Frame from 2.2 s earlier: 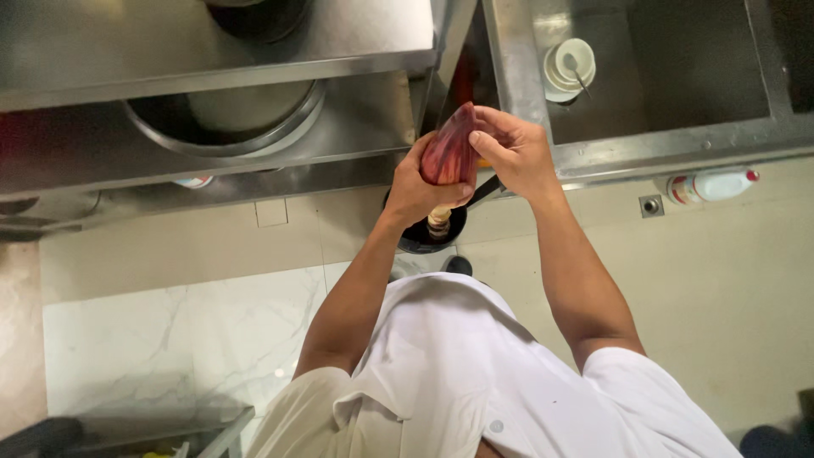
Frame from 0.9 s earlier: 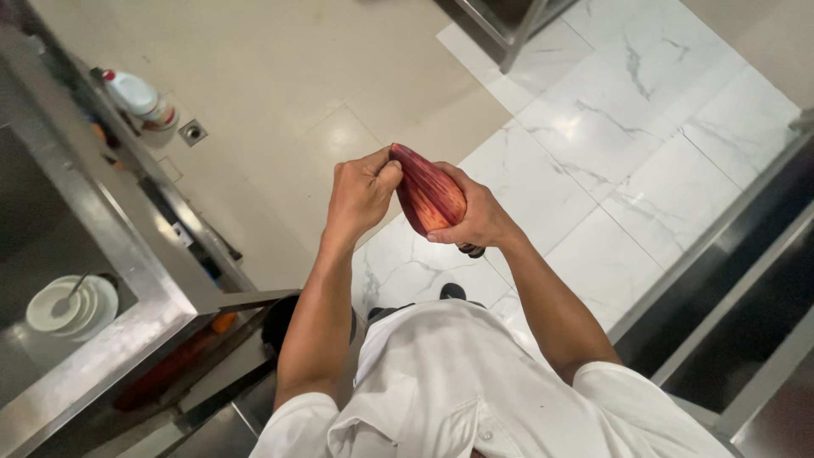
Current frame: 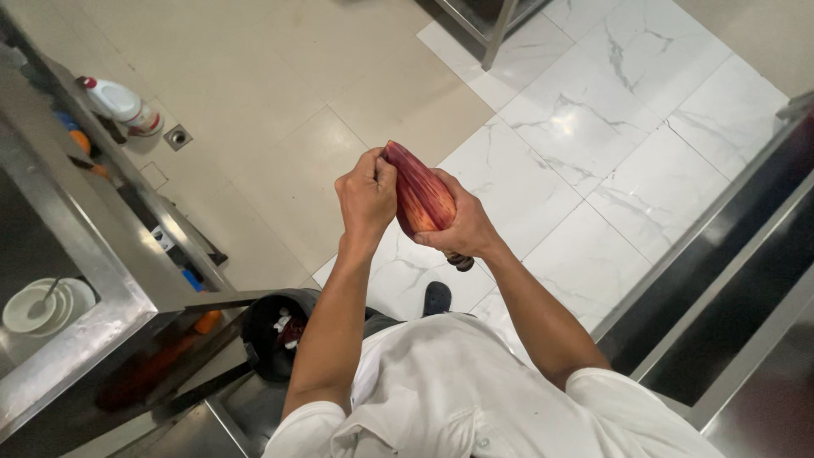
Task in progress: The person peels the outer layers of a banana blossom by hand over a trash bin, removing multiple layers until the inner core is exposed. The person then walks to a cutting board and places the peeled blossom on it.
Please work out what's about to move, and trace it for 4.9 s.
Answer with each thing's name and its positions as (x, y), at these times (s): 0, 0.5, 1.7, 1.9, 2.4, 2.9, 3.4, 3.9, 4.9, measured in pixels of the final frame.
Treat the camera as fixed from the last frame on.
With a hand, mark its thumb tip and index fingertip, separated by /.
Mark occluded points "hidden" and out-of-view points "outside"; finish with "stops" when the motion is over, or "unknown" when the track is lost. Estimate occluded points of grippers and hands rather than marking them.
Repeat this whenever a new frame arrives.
banana blossom: (422, 198) (283, 203) (133, 318) (119, 350) (119, 367) (123, 362) (116, 368) (106, 367) (106, 348)
left hand: (382, 156)/(386, 149) (241, 190)/(234, 169) (78, 365)/(81, 353) (101, 345)/(77, 372) (130, 389)/(113, 388) (124, 389)/(123, 384) (124, 394)/(115, 389) (119, 400)/(83, 407) (101, 397)/(109, 422)
right hand: (417, 237)/(428, 169) (304, 243)/(279, 172) (161, 301)/(111, 314) (170, 324)/(116, 334) (174, 347)/(99, 365) (177, 349)/(97, 361) (169, 355)/(92, 371) (157, 365)/(85, 370) (109, 349)/(94, 355)

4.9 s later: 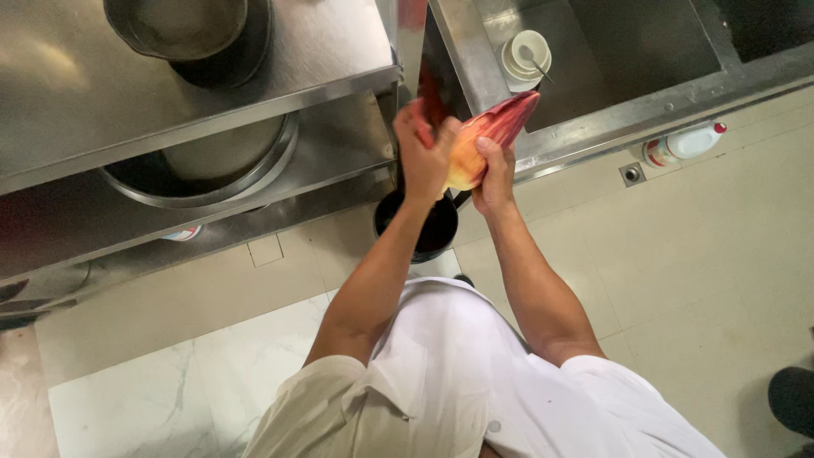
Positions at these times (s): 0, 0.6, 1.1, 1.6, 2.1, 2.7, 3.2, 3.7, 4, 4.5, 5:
banana blossom: (485, 137) (483, 123) (482, 127) (484, 132) (485, 135) (465, 144) (465, 160) (513, 162) (530, 161) (520, 150) (514, 148)
dark red blossom bract: (424, 127) (442, 129) (444, 127) (457, 134) (461, 131) (436, 113) (407, 128) (373, 154) (386, 180) hidden hidden
left hand: (445, 125)/(419, 116) (457, 133)/(445, 117) (456, 129)/(453, 125) (478, 142)/(464, 112) (459, 135)/(460, 122) (435, 127)/(440, 126) (405, 123)/(414, 129) (361, 148)/(369, 150) (392, 165)/(394, 176) (479, 191)/(472, 174) (417, 202)/(408, 202)
right hand: (484, 142)/(482, 124) (464, 122)/(488, 103) (467, 123)/(488, 106) (484, 130)/(508, 95) (466, 139)/(500, 106) (438, 151)/(468, 121) (450, 167)/(468, 139) (520, 160)/(525, 128) (538, 156)/(547, 126) (531, 133)/(533, 117) (517, 129)/(528, 117)

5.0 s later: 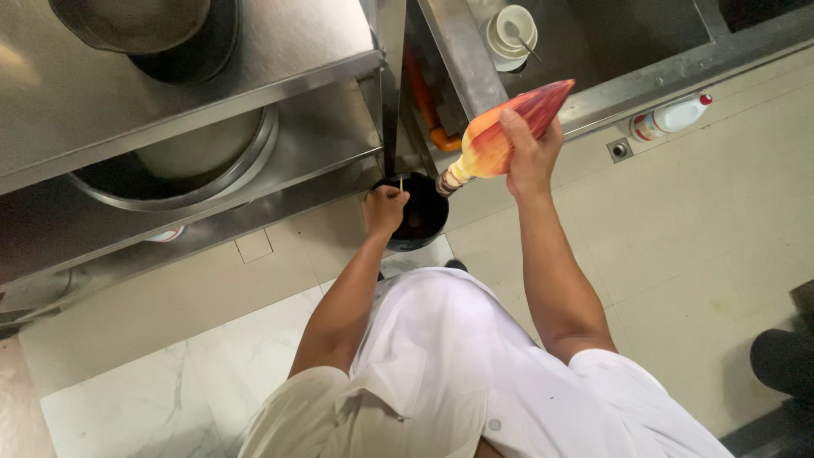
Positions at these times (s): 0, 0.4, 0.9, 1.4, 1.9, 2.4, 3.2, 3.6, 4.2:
banana blossom: (506, 132) (465, 136) (449, 145) (444, 143) (433, 135) (426, 142) (420, 141) (433, 152) (428, 154)
pink-red blossom bract: hidden hidden hidden hidden hidden (460, 126) (463, 122) (474, 134) (464, 157)
left hand: (408, 191)/(398, 190) (480, 187)/(441, 119) (462, 190)/(430, 120) (454, 187)/(418, 119) (455, 179)/(420, 122) (454, 179)/(411, 131) (441, 183)/(398, 128) (451, 197)/(422, 146) (453, 192)/(412, 138)
right hand: (509, 112)/(519, 99) (469, 118)/(471, 102) (486, 126)/(475, 107) (483, 120)/(471, 104) (475, 109)/(472, 93) (457, 131)/(450, 123) (451, 116)/(441, 140) (465, 127)/(446, 128) (471, 118)/(477, 118)

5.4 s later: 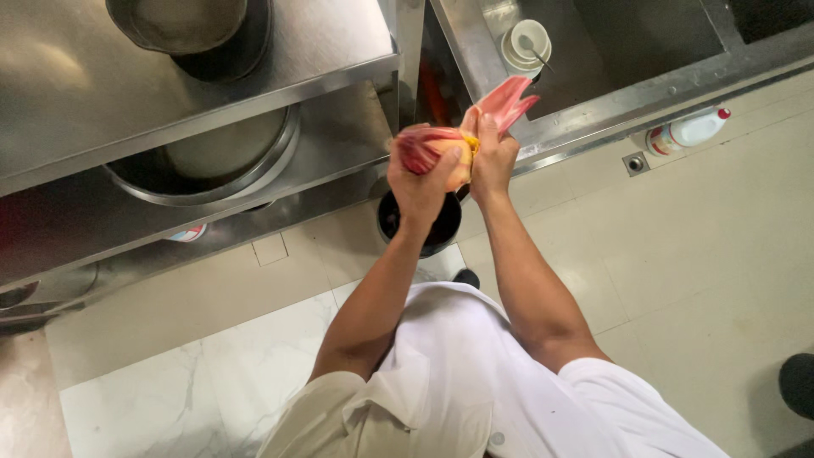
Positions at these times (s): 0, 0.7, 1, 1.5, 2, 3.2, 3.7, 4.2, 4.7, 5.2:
banana blossom: (435, 154) (422, 150) (417, 151) (423, 158) (388, 163) (417, 153) (421, 175) (384, 148) (389, 132) (389, 138)
pink-red blossom bract: (500, 111) (493, 113) (486, 111) (471, 117) (443, 176) hidden hidden hidden hidden hidden
pale pink blossom bract: hidden hidden hidden hidden hidden (441, 125) (498, 31) (446, 179) hidden hidden
left hand: (454, 146)/(424, 125) (438, 149)/(415, 122) (431, 152)/(410, 124) (438, 166)/(426, 131) (386, 167)/(385, 127) (440, 144)/(416, 131) (438, 160)/(421, 153) (369, 117)/(371, 115) (388, 105)/(377, 110) (385, 113)/(378, 115)
right hand: (490, 112)/(473, 111) (454, 112)/(458, 104) (444, 116)/(448, 110) (441, 125)/(435, 134) (438, 155)/(458, 149) (442, 118)/(442, 133) (501, 48)/(490, 79) (448, 170)/(458, 170) (406, 178)/(421, 166) (422, 179)/(422, 170)

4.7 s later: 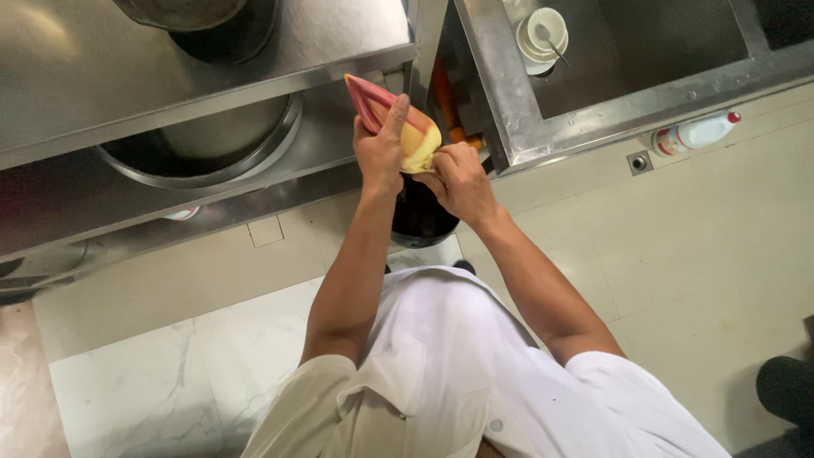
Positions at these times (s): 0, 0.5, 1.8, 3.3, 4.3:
banana blossom: (398, 126) (398, 131) (407, 132) (415, 155) (464, 152)
left hand: (399, 98)/(387, 101) (395, 105)/(387, 105) (401, 113)/(406, 122) (423, 157)/(408, 124) (437, 130)/(441, 105)
right hand: (414, 175)/(431, 164) (429, 177)/(431, 167) (427, 177)/(438, 167) (442, 173)/(456, 161) (444, 184)/(480, 126)

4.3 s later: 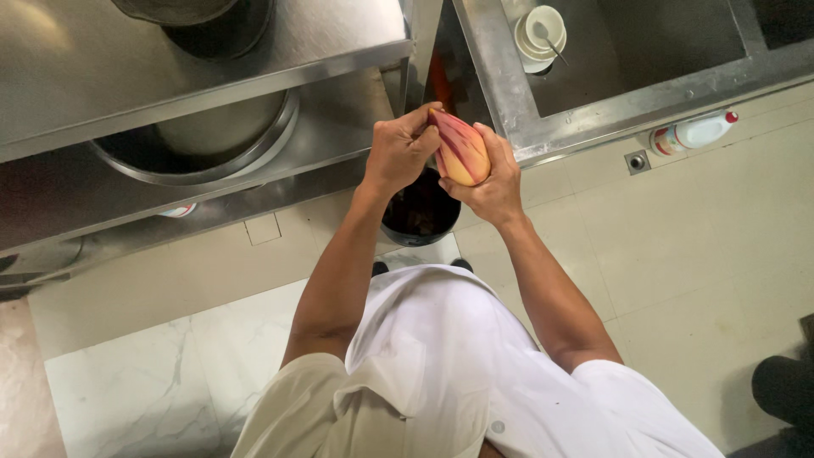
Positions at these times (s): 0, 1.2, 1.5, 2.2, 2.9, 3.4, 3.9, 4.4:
banana blossom: (462, 150) (466, 146) (467, 145) (470, 141) (463, 145) (451, 142) (435, 154) (473, 140)
pink and cream blossom bract: hidden hidden hidden hidden (428, 145) (406, 137) (386, 121) (439, 120)
left hand: (435, 127)/(439, 103) (434, 134)/(429, 129) (438, 140)/(436, 130) (461, 134)/(438, 138) (445, 161)/(455, 128) (416, 129)/(430, 120) (385, 102)/(393, 95) (462, 133)/(458, 101)
right hand: (441, 182)/(478, 124) (450, 182)/(480, 125) (448, 179)/(480, 123) (467, 159)/(480, 115) (454, 168)/(474, 119) (437, 169)/(456, 124) (428, 177)/(446, 129) (501, 140)/(478, 112)

